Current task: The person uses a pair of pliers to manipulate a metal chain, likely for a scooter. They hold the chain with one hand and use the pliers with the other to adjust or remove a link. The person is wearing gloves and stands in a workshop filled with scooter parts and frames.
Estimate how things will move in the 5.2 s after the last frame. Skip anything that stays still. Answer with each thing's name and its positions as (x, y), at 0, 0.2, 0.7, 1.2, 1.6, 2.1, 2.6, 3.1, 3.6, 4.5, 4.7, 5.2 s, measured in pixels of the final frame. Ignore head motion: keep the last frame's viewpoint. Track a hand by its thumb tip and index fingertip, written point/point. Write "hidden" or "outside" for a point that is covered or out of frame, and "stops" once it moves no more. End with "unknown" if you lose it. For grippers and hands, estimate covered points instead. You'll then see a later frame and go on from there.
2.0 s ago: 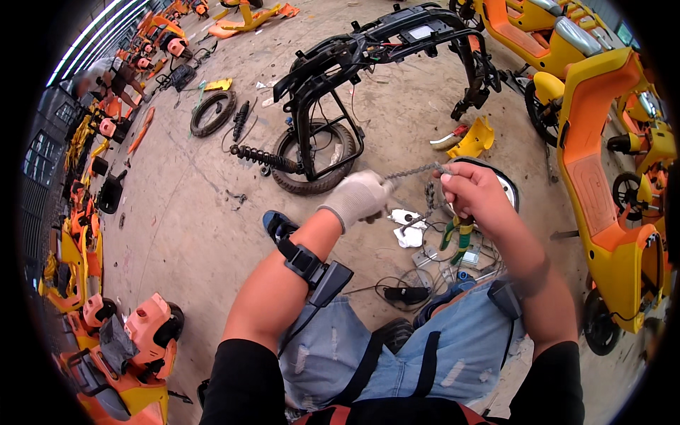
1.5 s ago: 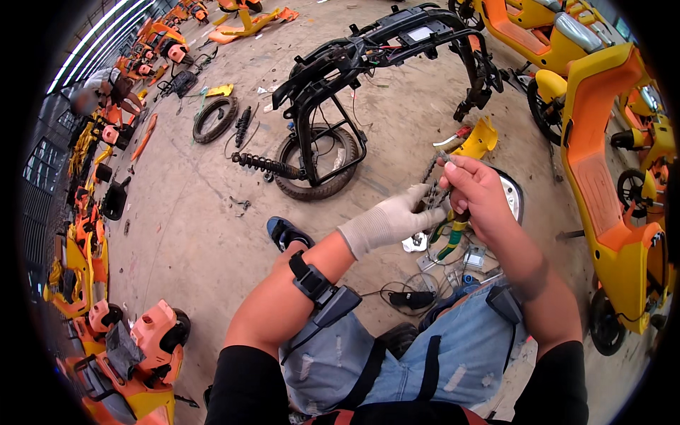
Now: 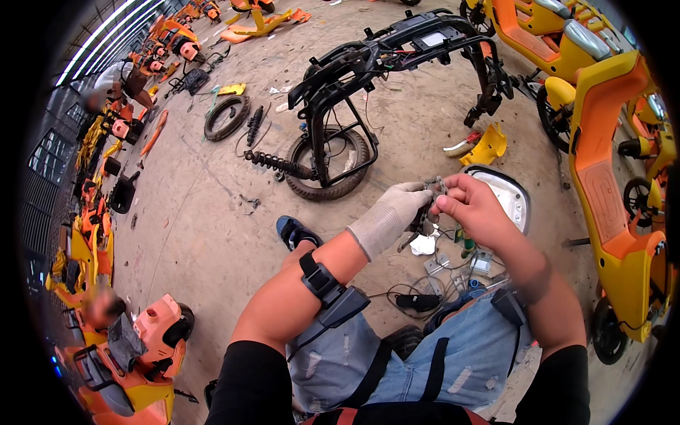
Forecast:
metal roller chain: (426, 207) (423, 207) (452, 180) (423, 206) (417, 197) (435, 175) (430, 180) (423, 195) (421, 205) (415, 227) (420, 229) (409, 214)
green and yellow handled pliers: (465, 240) (462, 237) (471, 219) (457, 232) (456, 231) (463, 238) (460, 240) (473, 242) (467, 241) (458, 239) (461, 241) (461, 233)
left hand: (433, 192)/(438, 194) (434, 199)/(431, 200) (437, 206)/(426, 208) (429, 181)/(428, 191) (419, 168)/(421, 177) (397, 148)/(399, 169) (402, 158)/(403, 176) (418, 170)/(416, 189) (404, 160)/(407, 181) (433, 197)/(423, 217) (430, 201)/(416, 213) (416, 190)/(413, 204)
right hand: (439, 200)/(436, 190) (441, 195)/(439, 186) (470, 165)/(469, 158) (441, 191)/(440, 182) (439, 188)/(437, 181) (444, 204)/(445, 175) (441, 202)/(447, 173) (433, 210)/(434, 186) (426, 223)/(425, 212) (433, 210)/(426, 196) (433, 212)/(428, 199) (440, 193)/(440, 181)

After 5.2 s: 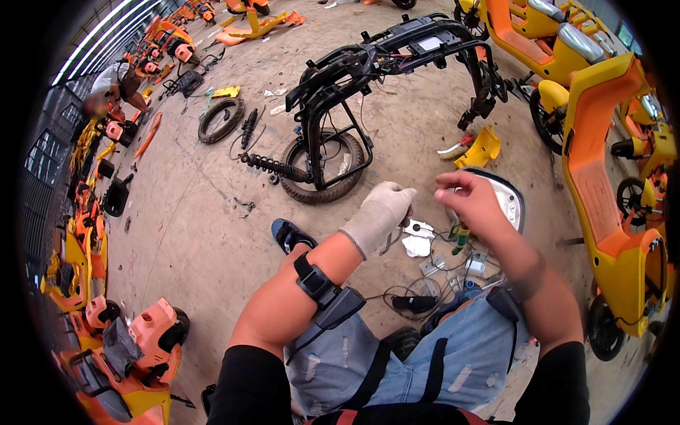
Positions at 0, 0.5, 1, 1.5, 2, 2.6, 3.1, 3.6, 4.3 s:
metal roller chain: (408, 216) hidden hidden hidden (414, 196) (440, 188) (432, 184) (420, 203) (415, 202)
green and yellow handled pliers: (460, 234) (461, 208) (466, 200) (464, 199) (462, 238) (458, 245) (452, 231) (451, 231) (445, 240)
left hand: (415, 192)/(411, 206) (412, 185)/(411, 204) (420, 186)/(427, 209) (417, 184)/(423, 196) (409, 170)/(415, 180) (434, 187)/(435, 192) (421, 189)/(422, 195) (421, 182)/(428, 187) (417, 176)/(418, 178)
right hand: (439, 194)/(439, 183) (515, 142)/(505, 146) (523, 146)/(504, 139) (515, 145)/(500, 147) (449, 175)/(442, 189) (451, 171)/(437, 198) (442, 183)/(437, 184) (430, 191)/(431, 190) (420, 202)/(422, 198)

